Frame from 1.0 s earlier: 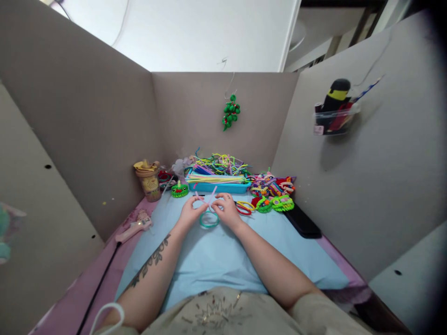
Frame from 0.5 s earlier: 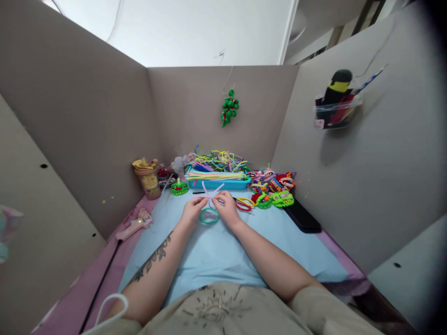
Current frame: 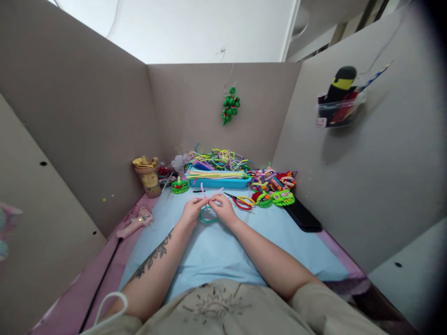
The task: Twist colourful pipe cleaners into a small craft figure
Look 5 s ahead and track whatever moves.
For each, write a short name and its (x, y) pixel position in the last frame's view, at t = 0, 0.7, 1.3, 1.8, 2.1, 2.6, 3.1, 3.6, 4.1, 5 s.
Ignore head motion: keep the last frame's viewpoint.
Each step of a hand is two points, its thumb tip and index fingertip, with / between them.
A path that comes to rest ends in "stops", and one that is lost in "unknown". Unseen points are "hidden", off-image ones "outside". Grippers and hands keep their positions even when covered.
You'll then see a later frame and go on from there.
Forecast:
lilac twisted pipe cleaners: (209, 196) (198, 195) (209, 199) (200, 195) (205, 200) (212, 192) (210, 195) (206, 199) (206, 195) (211, 203)
left hand: (209, 199)/(208, 202) (199, 195)/(198, 199) (210, 205)/(211, 206) (206, 201)/(206, 204) (211, 208)/(210, 208) (206, 199)/(206, 200) (208, 199)/(207, 202) (205, 198)/(205, 200) (205, 199)/(202, 203) (206, 205)/(210, 206)
right hand: (210, 201)/(209, 204) (218, 197)/(216, 196) (212, 204)/(212, 207) (229, 188)/(225, 189) (214, 202)/(209, 198) (221, 195)/(217, 194) (212, 200)/(210, 200) (211, 204)/(211, 203) (217, 198)/(214, 192) (223, 199)/(219, 203)

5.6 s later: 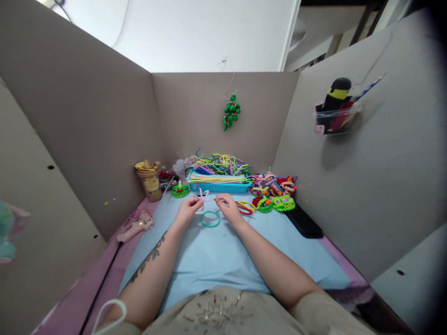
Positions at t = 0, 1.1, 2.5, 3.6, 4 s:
lilac twisted pipe cleaners: (202, 197) (215, 197) (208, 209) (207, 205) (221, 193)
left hand: (204, 201)/(202, 207) (201, 198)/(202, 197) (206, 203)/(207, 207) (196, 195)/(199, 197) (206, 202)/(206, 198)
right hand: (217, 200)/(215, 202) (216, 203)/(217, 206) (209, 214)/(209, 215) (212, 209)/(212, 209) (222, 195)/(223, 199)

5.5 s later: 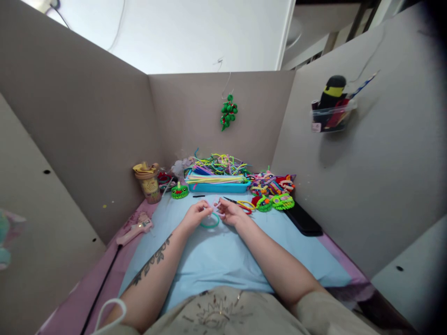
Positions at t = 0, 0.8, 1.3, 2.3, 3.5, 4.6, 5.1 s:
lilac twisted pipe cleaners: (215, 208) (210, 203) (218, 195) (221, 195) hidden (210, 201) (209, 201)
teal pipe cleaner loop: (210, 221) (210, 221) (210, 220) (218, 229) (200, 203) (203, 197) (204, 197)
left hand: (213, 209)/(210, 214) (210, 207)/(208, 207) (205, 212)/(199, 214) (219, 218)/(222, 205) (202, 201)/(200, 197) (200, 198)/(200, 203) (202, 200)/(201, 202)
right hand: (219, 198)/(219, 202) (211, 204)/(213, 208) (219, 198)/(221, 201) (220, 197)/(224, 198) unknown

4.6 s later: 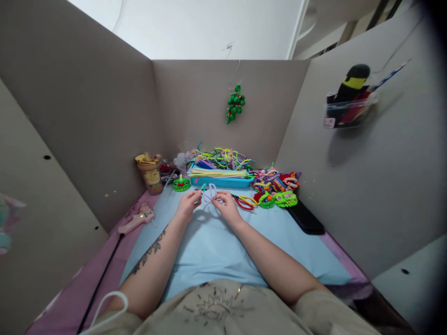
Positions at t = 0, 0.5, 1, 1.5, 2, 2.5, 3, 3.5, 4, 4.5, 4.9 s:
lilac twisted pipe cleaners: (212, 195) (211, 194) (211, 206) (210, 205) (210, 206) (210, 206) (210, 208) (211, 207) (212, 207) (213, 207) (211, 201)
teal pipe cleaner loop: (205, 191) (206, 191) (208, 194) (210, 193) (210, 195) (209, 199) (209, 203) (209, 204) (209, 204) (208, 203) (205, 200)
left hand: (202, 192)/(202, 196) (204, 194)/(203, 195) (209, 201)/(210, 203) (210, 200)/(210, 201) (209, 200)/(211, 202) (210, 201)/(211, 202) (210, 201)/(210, 203) (211, 202)/(213, 204) (211, 202)/(212, 205) (209, 201)/(210, 203) (201, 192)/(200, 195)
right hand: (214, 201)/(213, 200) (213, 202)/(213, 202) (217, 200)/(213, 194) (212, 203)/(209, 202) (212, 203)/(208, 197) (213, 203)/(208, 198) (213, 203)/(207, 201) (212, 201)/(210, 202) (213, 202)/(212, 204) (215, 200)/(213, 200) (220, 195)/(219, 192)

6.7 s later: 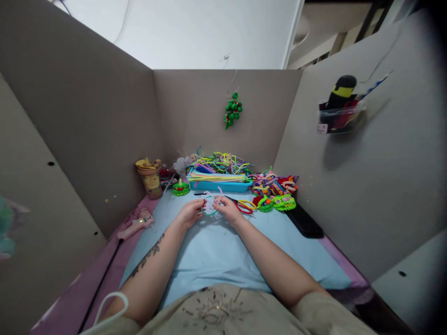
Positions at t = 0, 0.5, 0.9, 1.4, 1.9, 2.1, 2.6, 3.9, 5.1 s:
lilac twisted pipe cleaners: (213, 200) (213, 201) (212, 201) (210, 202) (210, 209) (210, 210) (211, 211) (211, 210) (211, 197)
left hand: (206, 202)/(206, 203) (204, 200)/(205, 198) (203, 198)/(204, 201) (202, 196)/(201, 199) (208, 201)/(208, 204) (210, 203)/(211, 206) (212, 204)/(212, 206) (210, 206)/(209, 210) (201, 197)/(199, 195)
right hand: (213, 205)/(215, 204) (213, 205)/(214, 205) (211, 208)/(213, 206) (221, 203)/(222, 190) (216, 205)/(210, 201) (216, 206)/(208, 201) (213, 206)/(210, 202) (212, 207)/(211, 207) (215, 202)/(216, 203)

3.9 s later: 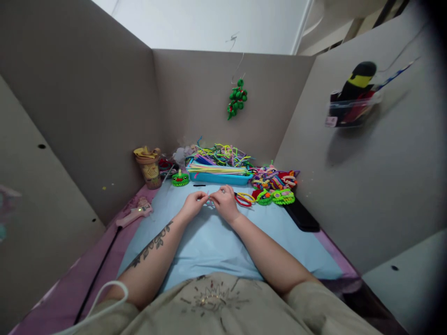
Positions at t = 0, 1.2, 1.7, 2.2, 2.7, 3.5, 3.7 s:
lilac twisted pipe cleaners: (210, 201) (210, 188) (201, 185) (202, 186) (201, 189) (203, 192) (203, 192)
left hand: (209, 197)/(208, 201) (200, 188)/(198, 186) (204, 191)/(203, 194) (205, 190)/(204, 193) (201, 189)/(203, 188) (202, 191)/(203, 191) (202, 191)/(204, 191)
right hand: (211, 198)/(209, 198) (214, 193)/(215, 195) (225, 185)/(222, 184) (211, 196)/(211, 197) (217, 193)/(216, 195) (211, 198)/(213, 192) (211, 199)/(214, 191)

